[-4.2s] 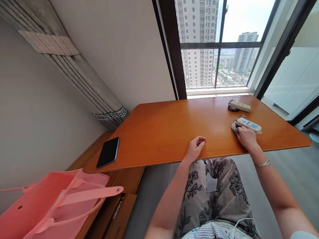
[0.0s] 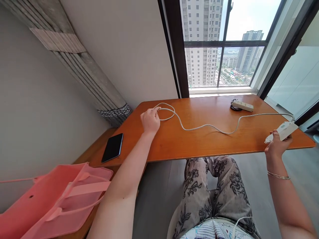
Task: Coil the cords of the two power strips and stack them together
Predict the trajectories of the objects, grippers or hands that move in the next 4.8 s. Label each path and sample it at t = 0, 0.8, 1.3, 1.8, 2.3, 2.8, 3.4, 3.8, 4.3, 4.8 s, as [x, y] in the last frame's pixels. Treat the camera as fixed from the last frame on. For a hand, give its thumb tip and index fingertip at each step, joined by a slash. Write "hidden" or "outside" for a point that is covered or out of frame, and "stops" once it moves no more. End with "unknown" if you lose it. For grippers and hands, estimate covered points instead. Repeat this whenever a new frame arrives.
white power strip with white cord: [283, 131] [265, 125] [270, 124] [270, 123] [269, 123] [273, 123] stops
yellowish power strip with black cord: [243, 106] [243, 106] [243, 106] [243, 106] [243, 106] [243, 106] [238, 112] [221, 118] [213, 119] [213, 105]
left hand: [156, 113]/[159, 108] [175, 124]/[173, 126] [161, 128]/[158, 129] [152, 124]/[146, 120] [165, 122]/[167, 121] [188, 127]/[190, 125] [188, 127]/[191, 125] [193, 127]/[194, 124] [198, 124]/[198, 122] [205, 121]/[199, 110]
right hand: [271, 129]/[282, 131] [259, 129]/[267, 122] [273, 129]/[269, 121] [273, 122]/[271, 123] [268, 119]/[267, 118] [234, 113]/[237, 108] [227, 115]/[228, 115] [205, 124]/[207, 124] [216, 123]/[216, 114] [213, 112]/[215, 102]

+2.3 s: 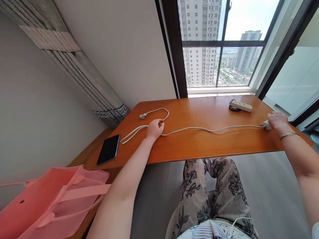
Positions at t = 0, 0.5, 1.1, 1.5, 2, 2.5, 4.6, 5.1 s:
yellowish power strip with black cord: [241, 106] [241, 106] [237, 113] [219, 119] [212, 120] [211, 106] [283, 125] [282, 132]
left hand: [163, 123]/[165, 122] [186, 128]/[188, 126] [187, 128]/[189, 126] [191, 128]/[193, 125] [196, 125]/[197, 123] [204, 122]/[197, 111] [141, 100]/[136, 106] [166, 131]/[159, 135]
right hand: [267, 119]/[266, 119] [233, 113]/[235, 108] [226, 116]/[227, 116] [204, 125]/[206, 125] [215, 124]/[214, 115] [211, 113]/[214, 103] [283, 126]/[284, 121] [290, 129]/[280, 127]

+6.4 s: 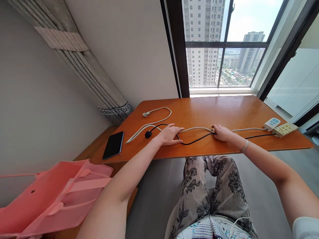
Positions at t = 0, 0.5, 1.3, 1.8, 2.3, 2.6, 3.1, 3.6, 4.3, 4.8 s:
white power strip with white cord: [272, 123] [274, 122] [248, 124] [230, 124] [218, 127] [225, 131] [198, 128] [200, 130] [188, 126] [197, 123]
yellowish power strip with black cord: [285, 129] [286, 128] [257, 135] [248, 135] [239, 136] [231, 139] [199, 139] [200, 140] [177, 144] [188, 136]
left hand: [182, 139]/[184, 129] [180, 130]/[180, 129] [177, 119]/[175, 117] [195, 130]/[196, 131] [222, 131]/[214, 112] [220, 121]/[218, 120] [188, 117]/[189, 118] [193, 124]/[190, 125] [166, 105]/[172, 115] [182, 108]/[181, 113]
right hand: [215, 134]/[212, 129] [223, 112]/[225, 111] [246, 35]/[246, 56] outside/[247, 32] outside outside [254, 70]/[251, 74] [267, 41]/[264, 52] [230, 126]/[227, 129] [227, 129]/[235, 133]

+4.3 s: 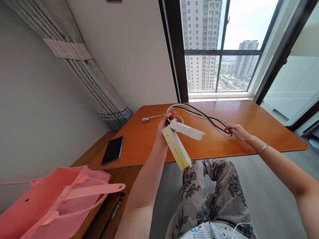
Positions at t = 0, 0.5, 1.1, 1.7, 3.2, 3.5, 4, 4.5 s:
white power strip with white cord: [187, 130] [196, 127] [210, 141] [211, 144] [203, 144] [202, 146] [205, 148] [216, 151]
yellowish power strip with black cord: [176, 147] [188, 140] [197, 145] [198, 147] [194, 144] [193, 145] [195, 147] [204, 157]
left hand: [166, 110]/[172, 120] [182, 113]/[180, 117] [184, 114]/[201, 126] [207, 126]/[203, 130] [200, 123]/[196, 121] [201, 123]/[200, 116] [203, 122]/[201, 108] [215, 145]/[219, 111]
right hand: [228, 129]/[225, 132] [225, 132]/[233, 136] [192, 114]/[208, 122] [197, 94]/[205, 102] [209, 126]/[210, 114] [209, 124]/[207, 115] [208, 125]/[206, 126] [213, 121]/[209, 118]

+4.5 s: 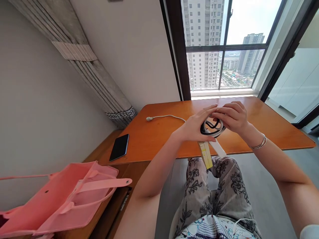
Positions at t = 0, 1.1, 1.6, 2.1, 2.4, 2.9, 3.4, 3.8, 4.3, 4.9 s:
white power strip with white cord: [218, 148] [225, 140] [219, 134] hidden hidden hidden hidden [224, 136] [214, 137] [202, 138]
yellowish power strip with black cord: [205, 154] [213, 155] [211, 152] [219, 151] [218, 152] [221, 155] [221, 150] [218, 146] [207, 149] [210, 151]
left hand: [217, 143]/[221, 109] [221, 122]/[213, 111] [215, 118]/[209, 108] unknown
right hand: [215, 118]/[211, 115] [214, 109]/[216, 104] [214, 112]/[213, 111] [219, 106]/[221, 104] [224, 106]/[224, 105] [215, 112]/[212, 111] [217, 104]/[216, 103] [224, 97]/[225, 101] [222, 100]/[220, 105] [219, 102]/[218, 105]

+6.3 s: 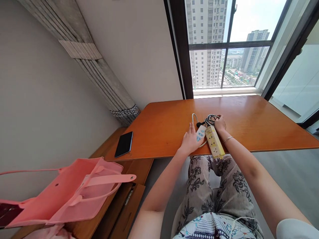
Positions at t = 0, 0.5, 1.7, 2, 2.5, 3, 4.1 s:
white power strip with white cord: [200, 133] [199, 134] [194, 128] [192, 128] [187, 126] [186, 128] [155, 121]
yellowish power strip with black cord: [214, 142] [214, 142] [198, 130] [197, 131] [190, 126] [191, 130] [160, 122]
left hand: [203, 139]/[194, 122] [200, 141]/[191, 124] [197, 141]/[196, 130] [195, 146]/[193, 128] [190, 135]/[185, 126] [193, 134]/[184, 126] [161, 126]/[149, 121]
right hand: [217, 118]/[217, 116] [214, 120]/[215, 118] [199, 129]/[202, 125] [195, 129]/[199, 124] [191, 128]/[192, 126] [189, 130]/[190, 127] [173, 132]/[173, 129]

